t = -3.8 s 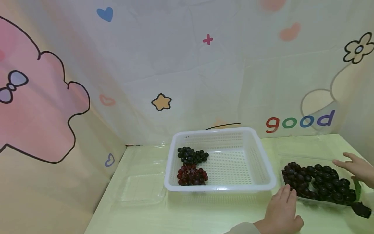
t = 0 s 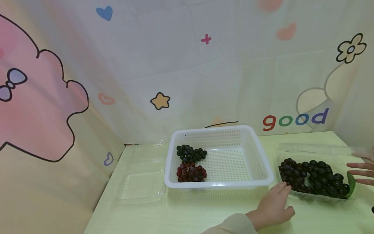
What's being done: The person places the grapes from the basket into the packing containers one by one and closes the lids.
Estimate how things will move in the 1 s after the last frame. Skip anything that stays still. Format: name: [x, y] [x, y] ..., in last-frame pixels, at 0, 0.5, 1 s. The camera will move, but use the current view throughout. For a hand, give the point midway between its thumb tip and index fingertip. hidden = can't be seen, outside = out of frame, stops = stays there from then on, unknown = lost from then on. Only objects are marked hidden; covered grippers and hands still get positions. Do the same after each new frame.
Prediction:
left hand: [287, 191] [283, 188] [281, 183]

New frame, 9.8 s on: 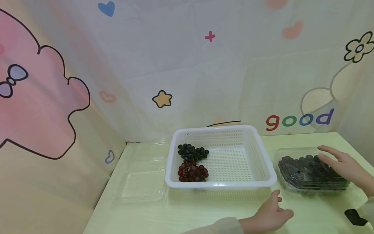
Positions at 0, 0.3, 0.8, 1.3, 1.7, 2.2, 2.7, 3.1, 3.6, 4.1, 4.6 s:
left hand: [280, 195] [281, 197] [277, 198] [272, 198] [268, 197] [258, 189] [245, 178] [229, 170] [215, 164] [205, 162] [200, 161]
right hand: [310, 148] [296, 149] [277, 152] [263, 154] [260, 156] stops

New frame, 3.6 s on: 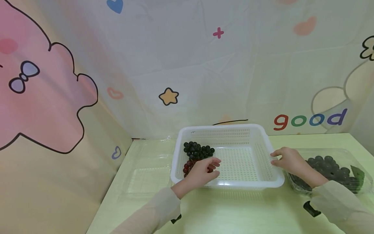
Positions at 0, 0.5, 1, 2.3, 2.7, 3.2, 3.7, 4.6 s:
bunch of red grapes: [195, 170] [195, 170] [200, 171] [202, 171] stops
left hand: [220, 163] [210, 160] [205, 159] [207, 165] [208, 167] [208, 167] stops

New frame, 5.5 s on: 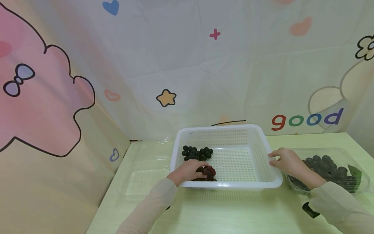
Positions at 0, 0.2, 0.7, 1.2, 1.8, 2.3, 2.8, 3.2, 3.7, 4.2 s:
bunch of red grapes: [202, 174] [202, 174] [203, 173] [202, 170] [200, 167] [195, 161] [187, 157] [179, 154] [168, 154] [156, 157]
left hand: [209, 168] [208, 167] [207, 166] [206, 162] [204, 156] [199, 151] [191, 146] [182, 144] [171, 144] [161, 146]

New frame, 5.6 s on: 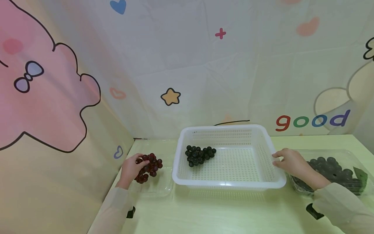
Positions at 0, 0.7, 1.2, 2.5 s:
bunch of red grapes: [148, 167] [145, 170] [144, 172] [142, 172]
left hand: [152, 155] [148, 159] [147, 161] [138, 161]

